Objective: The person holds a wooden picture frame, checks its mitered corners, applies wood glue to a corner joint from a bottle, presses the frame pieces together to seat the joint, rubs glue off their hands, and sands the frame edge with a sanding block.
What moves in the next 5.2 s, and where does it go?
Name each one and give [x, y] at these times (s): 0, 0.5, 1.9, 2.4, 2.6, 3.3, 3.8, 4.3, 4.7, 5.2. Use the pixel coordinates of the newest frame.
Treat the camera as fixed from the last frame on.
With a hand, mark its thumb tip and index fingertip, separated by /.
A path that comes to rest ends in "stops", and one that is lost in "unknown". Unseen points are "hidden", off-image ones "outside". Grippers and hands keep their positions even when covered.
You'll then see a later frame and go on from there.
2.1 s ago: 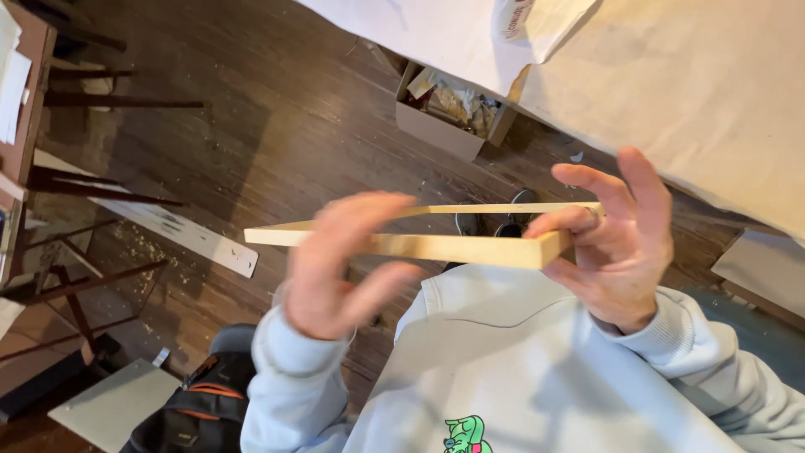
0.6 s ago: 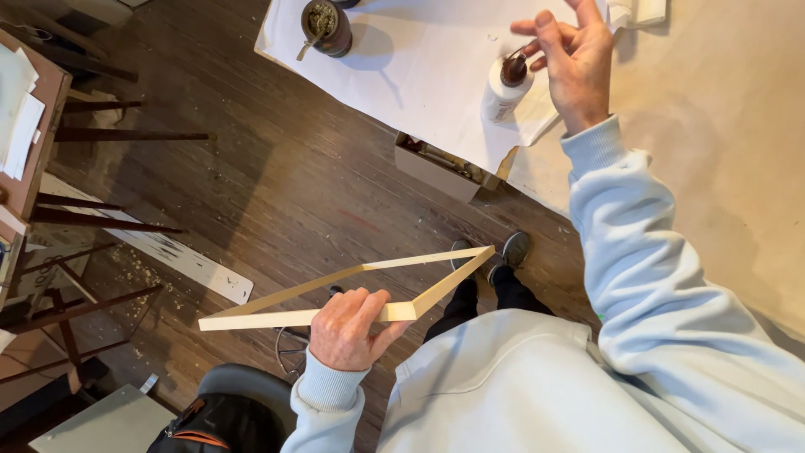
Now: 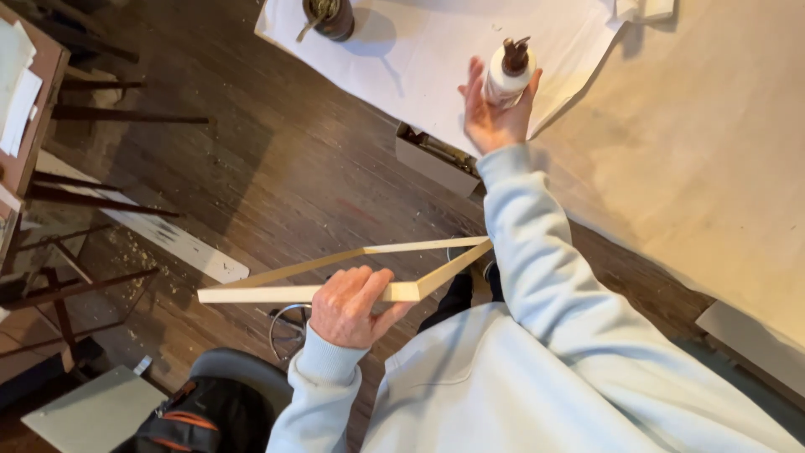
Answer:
light wooden picture frame: [340, 283] [318, 303] [325, 315] [324, 316] [326, 315] [328, 312] [324, 318] [330, 329] [357, 289] [375, 291]
white glue bottle with brown nozzle: [508, 76] [612, 105] [643, 193] [647, 196] [647, 196] [652, 173] [607, 57] [543, 24] [521, 62] [521, 62]
left hand: [409, 292]/[387, 279] [451, 272]/[415, 269] [477, 275]/[430, 273] [478, 275]/[430, 275] [478, 276]/[431, 276] [481, 275]/[435, 273] [457, 285]/[421, 277] [440, 300]/[411, 275] [441, 282]/[413, 257] [488, 292]/[462, 259]
right hand: [538, 64]/[466, 81] [677, 92]/[656, 19] [727, 235]/[698, 131] [733, 231]/[697, 133] [734, 233]/[699, 133] [741, 188]/[704, 106] [581, 45]/[616, 17] [546, 49]/[503, 34] [481, 211]/[464, 169] [507, 353]/[506, 279]

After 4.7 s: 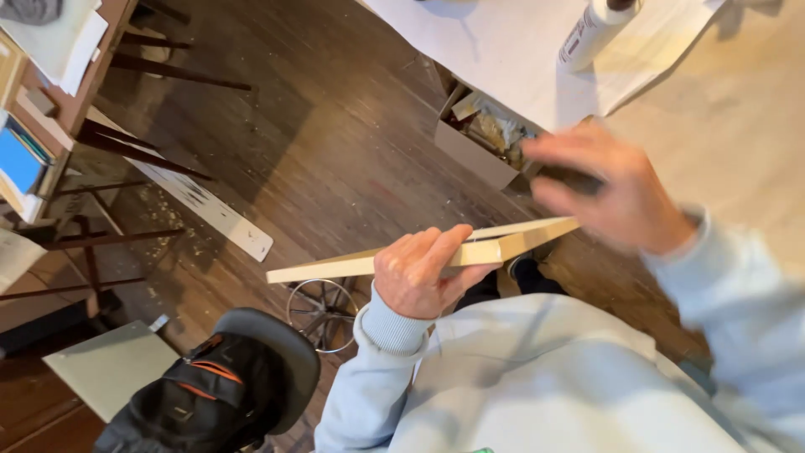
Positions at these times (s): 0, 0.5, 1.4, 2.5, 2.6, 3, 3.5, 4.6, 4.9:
light wooden picture frame: [402, 255] [429, 255] [441, 260] [442, 264] [441, 262] [449, 262] [482, 269] [478, 270] [469, 268]
left hand: [491, 258]/[465, 229] [545, 269]/[522, 231] [574, 300]/[554, 245] [573, 308]/[560, 253] [572, 311]/[560, 254] [566, 302]/[546, 250] [567, 304]/[541, 250] stops
right hand: [536, 192]/[525, 145] [563, 332]/[572, 254] [631, 397]/[634, 288] [635, 442]/[659, 311] [624, 441]/[652, 315] [653, 442]/[722, 332] [593, 452]/[684, 286] [553, 430]/[664, 305] [599, 439]/[735, 317]

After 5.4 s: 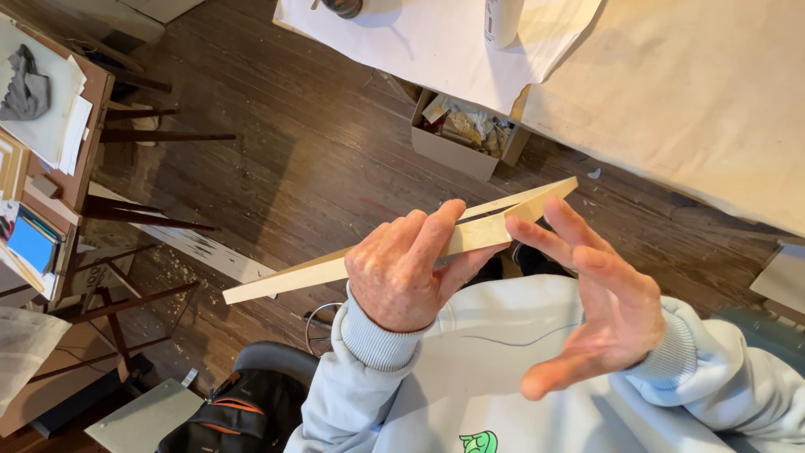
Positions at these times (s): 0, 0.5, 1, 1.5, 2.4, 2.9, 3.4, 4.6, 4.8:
light wooden picture frame: [396, 249] [375, 256] [375, 257] [381, 265] [388, 264] [402, 248] [401, 238] [435, 273] [419, 261]
left hand: [494, 238]/[455, 205] [502, 258]/[469, 213] [499, 259]/[466, 213] [503, 250]/[465, 222] [498, 261]/[462, 225] [198, 277]/[212, 267] [203, 267]/[208, 249] [468, 297]/[454, 261] [437, 276]/[432, 249]
right hand: [524, 392]/[582, 252] [554, 372]/[574, 223] [596, 401]/[614, 260] [505, 241]/[561, 147] [510, 211]/[525, 125] [673, 245]/[737, 133] [592, 187]/[686, 102] [474, 280]/[518, 162] [532, 298]/[556, 145]

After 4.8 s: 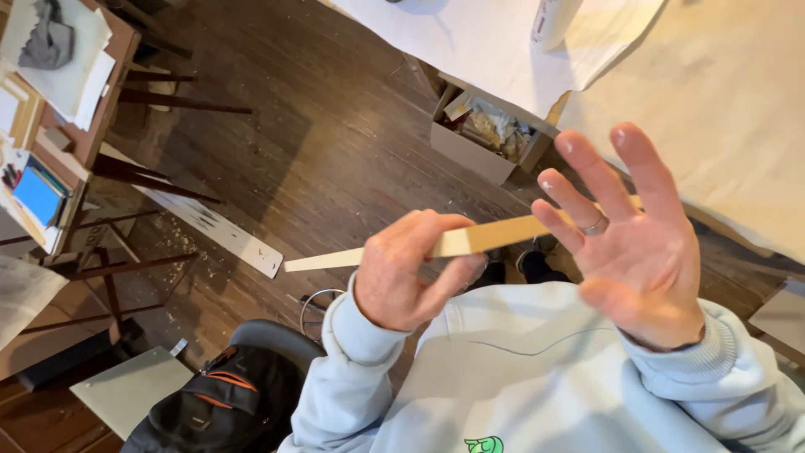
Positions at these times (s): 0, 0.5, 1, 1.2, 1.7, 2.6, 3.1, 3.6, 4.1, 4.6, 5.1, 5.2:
light wooden picture frame: [459, 242] [399, 239] [404, 235] [404, 237] [396, 211] [256, 156] [244, 212] [243, 199] [240, 181] [246, 169] stops
left hand: [476, 259]/[475, 230] [487, 250]/[475, 227] [493, 248]/[484, 226] [494, 247]/[485, 223] [337, 219]/[356, 211] [466, 187]/[448, 179] [475, 177]/[466, 170] [495, 186]/[477, 181] [492, 189]/[481, 180] [497, 187]/[482, 176] [507, 195]/[488, 185] [502, 192]/[486, 183]
right hand: [574, 289]/[621, 133] [604, 339]/[612, 199] [590, 357]/[592, 217] [574, 364]/[592, 255] [659, 236]/[559, 137] [542, 329]/[548, 196] [600, 392]/[574, 199] [558, 365]/[569, 233] [577, 361]/[575, 222] [632, 383]/[647, 255] [576, 371]/[593, 260] [590, 369]/[603, 249]

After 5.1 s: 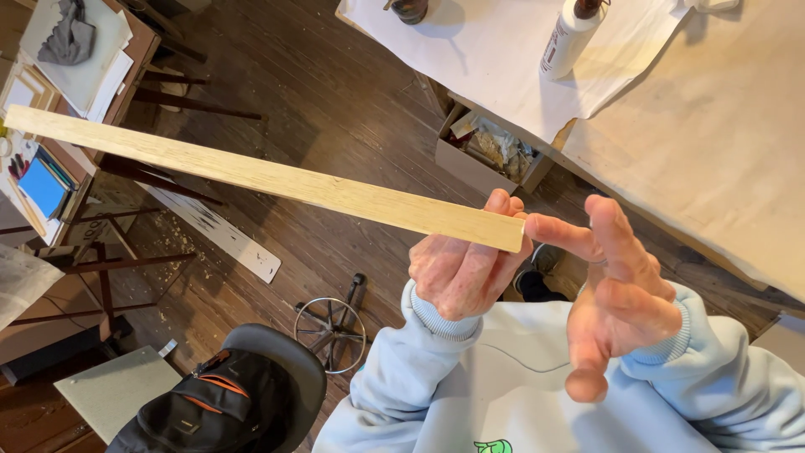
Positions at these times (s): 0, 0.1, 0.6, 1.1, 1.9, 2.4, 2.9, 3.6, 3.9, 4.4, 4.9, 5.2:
light wooden picture frame: [270, 177] [274, 177] [282, 167] [355, 126] [359, 295] [364, 301] [354, 306] [365, 302] [368, 301] [366, 296] [414, 255] [401, 274]
left hand: [520, 217]/[505, 206] [516, 214]/[503, 204] [526, 215]/[504, 204] [455, 195]/[449, 183] [472, 267]/[447, 240] [492, 286]/[470, 257] [497, 300]/[480, 266] [502, 306]/[483, 276] [506, 308]/[490, 280] [499, 305]/[485, 275] [271, 304]/[257, 310] [240, 297]/[240, 304]
right hand: [581, 392]/[605, 285] [594, 392]/[615, 276] [602, 408]/[587, 273] [644, 355]/[650, 219] [590, 362]/[566, 264] [610, 386]/[612, 305] [614, 413]/[599, 343] [620, 412]/[603, 339] [637, 420]/[622, 339] [696, 430]/[666, 329] [600, 243]/[728, 148] [575, 209]/[695, 131]

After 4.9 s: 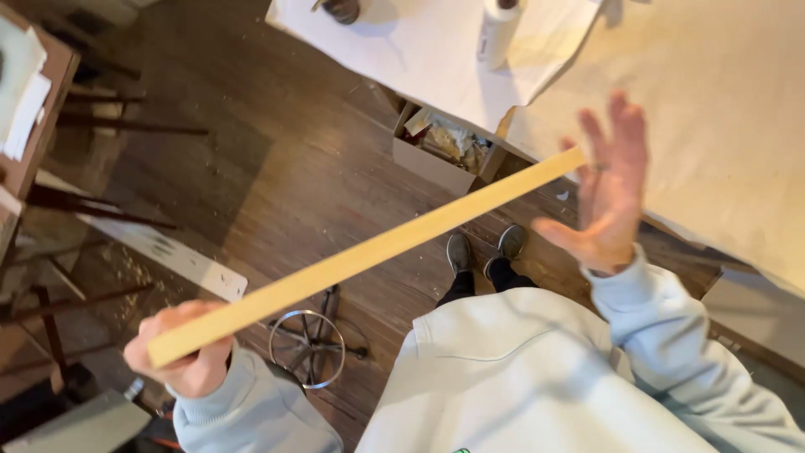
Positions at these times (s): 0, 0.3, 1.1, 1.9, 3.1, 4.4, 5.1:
light wooden picture frame: [367, 255] [350, 276] [416, 271] [294, 195] [210, 218] [210, 202] [219, 200]
left hand: [221, 327]/[205, 336] [188, 326]/[188, 333] [416, 295]/[408, 264] [328, 235]/[323, 217] [455, 221]/[441, 223] [464, 219]/[446, 216] [476, 224]/[458, 218]
right hand: [540, 218]/[633, 111] [508, 188]/[598, 98] [430, 279]/[449, 178] [526, 270]/[470, 140] [670, 296]/[595, 157] [670, 249]/[565, 146] [571, 307]/[484, 209]

